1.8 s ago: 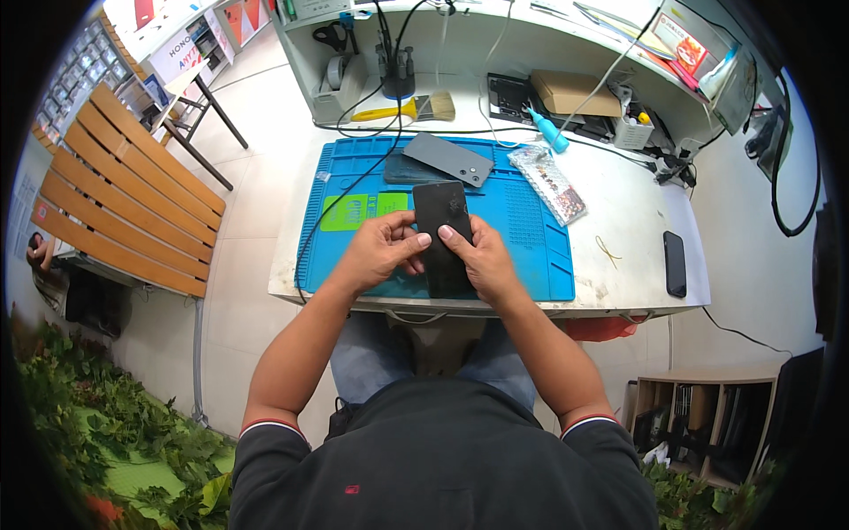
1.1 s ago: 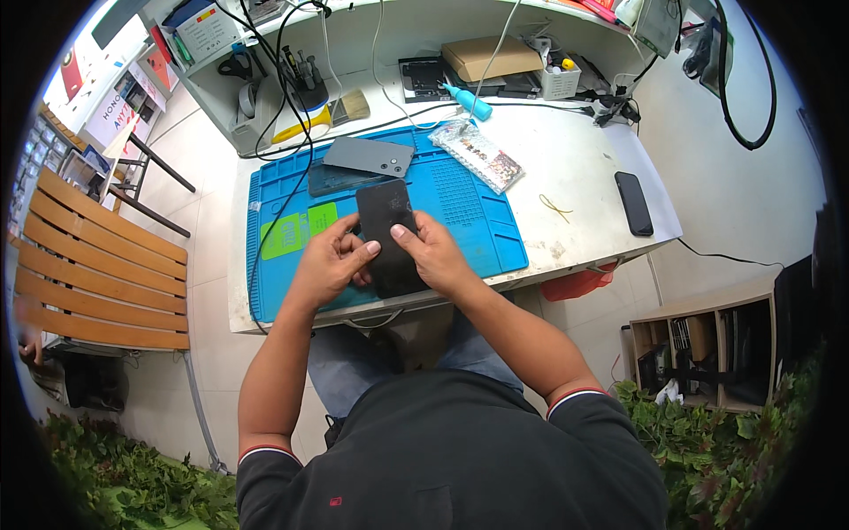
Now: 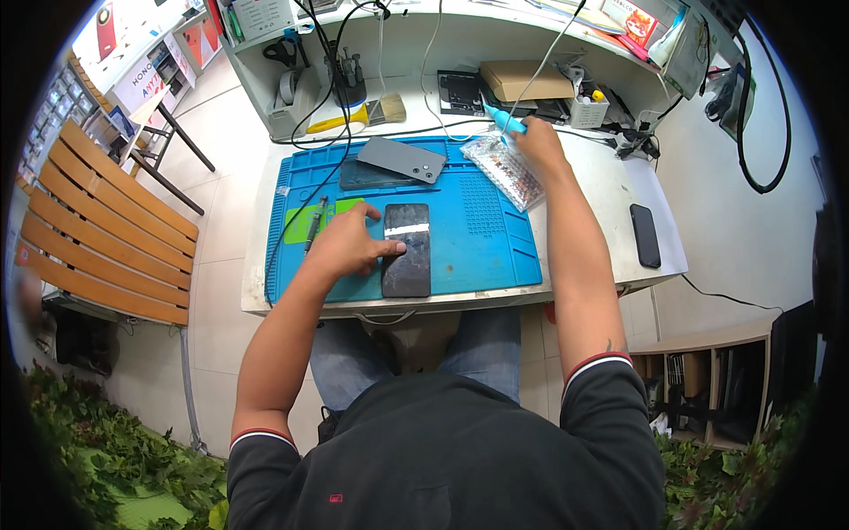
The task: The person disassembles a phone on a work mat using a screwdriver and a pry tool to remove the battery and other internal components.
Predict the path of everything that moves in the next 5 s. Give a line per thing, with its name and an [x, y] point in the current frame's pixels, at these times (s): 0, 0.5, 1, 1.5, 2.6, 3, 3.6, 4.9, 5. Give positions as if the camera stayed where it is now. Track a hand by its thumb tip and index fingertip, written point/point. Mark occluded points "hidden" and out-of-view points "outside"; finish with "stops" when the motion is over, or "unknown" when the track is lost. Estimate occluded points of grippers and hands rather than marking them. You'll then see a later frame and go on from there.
black smartphone: [406, 249] [408, 251] [408, 251] [403, 241] [418, 236] [426, 224] [433, 224] [439, 234] [437, 234]
light blue squeeze bottle: [507, 122] [517, 213] [355, 248] [350, 242] [348, 230] [345, 242] [360, 267] [358, 277] [357, 278]
left hand: [402, 249]/[374, 222] [414, 245]/[408, 215] [361, 229]/[365, 230] [351, 228]/[357, 223] [347, 229]/[352, 193] [348, 239]/[355, 197] [378, 273]/[396, 233] [370, 281]/[392, 249] [368, 282]/[391, 253]
right hand: [513, 134]/[523, 129] [520, 234]/[520, 215] [420, 244]/[441, 223] [405, 230]/[406, 227] [425, 219]/[404, 219] [406, 259]/[419, 197] [430, 255]/[423, 191] [451, 257]/[424, 193] [454, 258]/[420, 193]

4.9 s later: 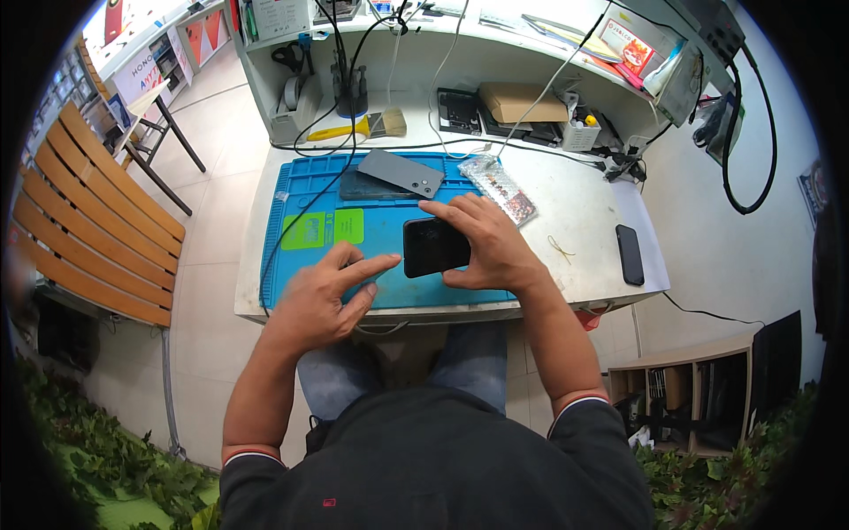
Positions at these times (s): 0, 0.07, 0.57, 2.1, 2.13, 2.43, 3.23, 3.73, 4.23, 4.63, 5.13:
black smartphone: [439, 246] [438, 247] [441, 247] [403, 232] [403, 232] [403, 229] [426, 237] [433, 239] [435, 241] [404, 248] [403, 250]
light blue squeeze bottle: [358, 285] [357, 286] [354, 277] [278, 143] stops
small SIM card tray: hidden hidden hidden hidden hidden [371, 228] [351, 202] [352, 193] [352, 184] stops
left hand: [370, 290]/[393, 259] [367, 291]/[391, 263] [357, 282]/[378, 257] [371, 233]/[371, 226] [370, 233]/[370, 226] [366, 229]/[375, 225] [351, 208]/[348, 199] [349, 226]/[344, 223] [337, 204]/[339, 200] [368, 226]/[373, 207] [367, 216]/[373, 208]
right hand: [447, 269]/[425, 207] [450, 271]/[422, 206] [455, 272]/[434, 204] [410, 261]/[415, 205] [410, 260]/[416, 204] [408, 259]/[417, 203] [422, 265]/[438, 223] [424, 263]/[442, 219] [417, 262]/[438, 231] [380, 259]/[392, 248] [377, 261]/[393, 245]

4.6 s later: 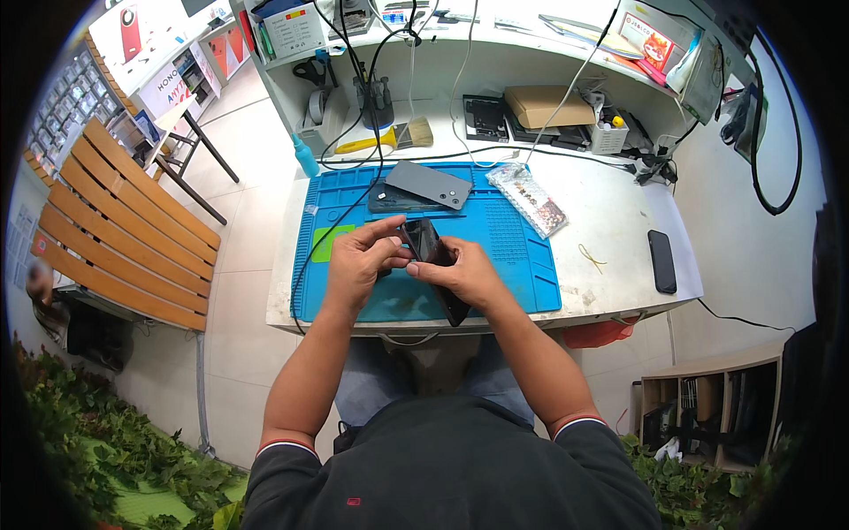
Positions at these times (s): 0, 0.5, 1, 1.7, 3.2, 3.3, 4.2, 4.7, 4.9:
black smartphone: [434, 260] [432, 261] [432, 260] [430, 262] [434, 271] [435, 270] [452, 256] [453, 260] [456, 249]
left hand: [397, 239]/[402, 219] [396, 228]/[403, 219] [395, 230]/[400, 221] [396, 235]/[400, 226] [410, 251]/[407, 217] [414, 260]/[404, 216] [435, 313]/[410, 251] [436, 307]/[416, 253] [440, 305]/[424, 259]
right hand: [410, 271]/[422, 259] [407, 273]/[423, 256] [405, 276]/[423, 243] [405, 277]/[427, 246] [440, 246]/[436, 250] [438, 245]/[433, 246] [431, 238]/[440, 234] [457, 216]/[449, 231] [471, 215]/[451, 228]

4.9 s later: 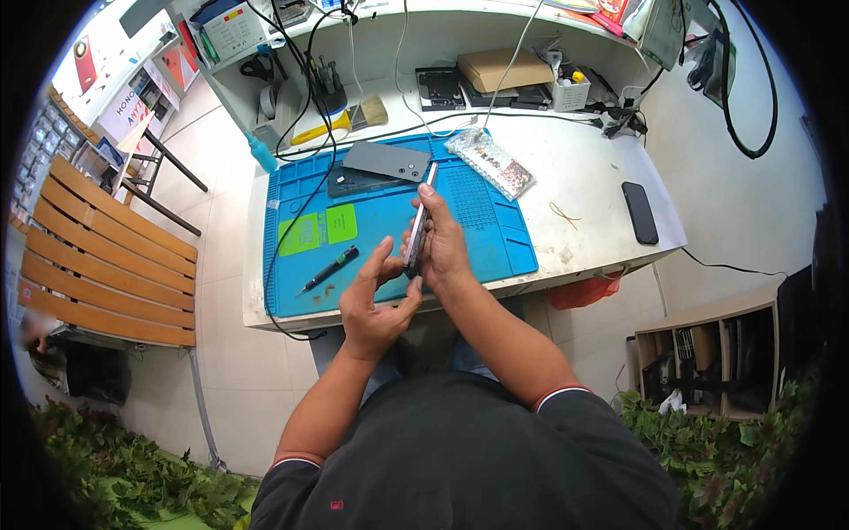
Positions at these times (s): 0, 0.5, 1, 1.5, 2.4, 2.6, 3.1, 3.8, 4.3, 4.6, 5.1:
black smartphone: [419, 221] [391, 214] [404, 191] [411, 187] [417, 181] [418, 182] [415, 185] [416, 184] [414, 197] stops
left hand: [410, 281]/[386, 236] [362, 224]/[358, 167] [372, 192]/[382, 151] [376, 193]/[380, 143] [394, 200]/[385, 154] [396, 201]/[387, 156] [396, 216]/[391, 185] [400, 228]/[397, 202] [398, 251]/[391, 213] [398, 252]/[391, 211] [393, 258]/[377, 200]
right hand: [430, 184]/[413, 201] [389, 241]/[392, 243] [383, 217]/[392, 156] [390, 211]/[402, 149] [396, 184]/[419, 142] [397, 182]/[420, 141] [395, 180]/[415, 140] [394, 186]/[419, 144] [394, 197]/[418, 149] [395, 198]/[420, 151] [420, 173]/[436, 146]

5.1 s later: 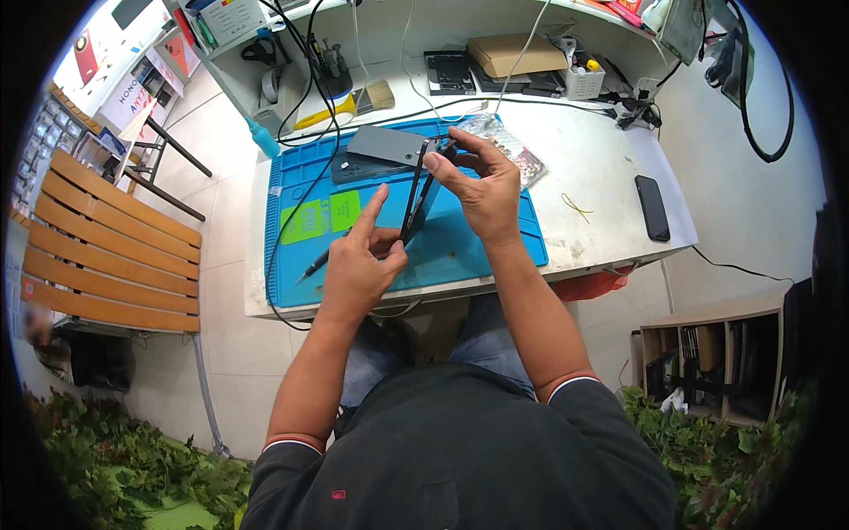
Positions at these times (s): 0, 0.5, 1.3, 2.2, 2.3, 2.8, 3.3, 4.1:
black smartphone: [427, 189] [432, 185] [448, 189] [451, 190] [451, 189] [453, 195] [445, 199] [414, 201]
hollow black phone frame: hidden hidden hidden hidden hidden hidden [432, 186] [406, 189]
left hand: [398, 248]/[383, 187] [402, 242]/[396, 181] [408, 237]/[407, 227] [408, 239]/[404, 233] [407, 237]/[403, 231] [411, 240]/[411, 220] [408, 247]/[411, 198] [378, 240]/[385, 170]
right hand: [428, 160]/[445, 133] [440, 144]/[451, 131] [470, 148]/[464, 145] [477, 152]/[466, 152] [476, 152]/[466, 152] [481, 152]/[468, 154] [479, 153]/[466, 143] [448, 206]/[453, 141]

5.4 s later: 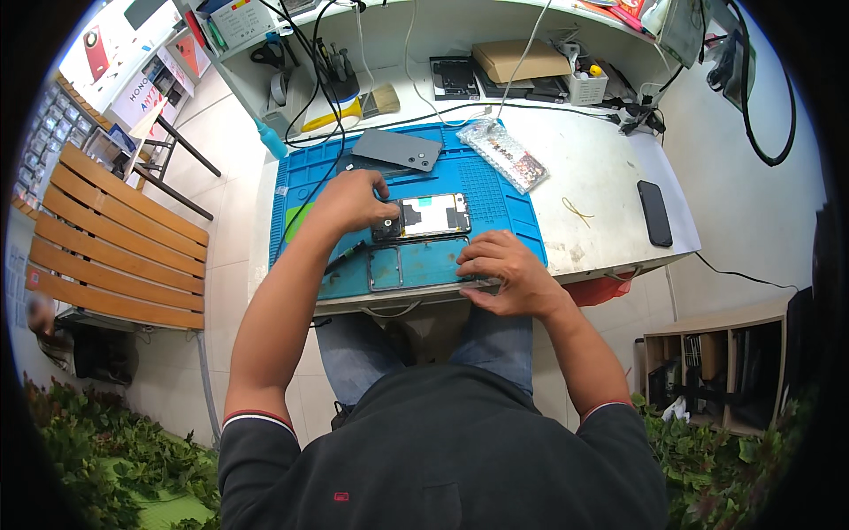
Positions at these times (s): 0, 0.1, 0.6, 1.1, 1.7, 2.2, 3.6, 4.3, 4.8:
black smartphone: [422, 217] [422, 217] [399, 220] stops
black and green screwdriver: [345, 257] [345, 257] [344, 253] [308, 205] [308, 218] stops
black motherboard cover: [386, 223] [385, 222] [388, 220] [388, 220] [388, 213] [386, 220] hidden [357, 211] [357, 211]
left hand: [393, 215]/[378, 197] [394, 215]/[378, 200] [338, 268]/[340, 246] [319, 213]/[318, 196] [389, 222]/[393, 197] [377, 214]/[379, 192] [393, 199]/[403, 177] [382, 295]/[379, 252] [376, 295]/[376, 289]
right hand: [470, 286]/[465, 276] [463, 280]/[460, 268] [418, 222]/[416, 204] [413, 223]/[414, 212] [411, 212]/[414, 213] [402, 209]/[406, 213] [415, 236]/[419, 233] [462, 292]/[454, 235] [471, 293]/[472, 289]

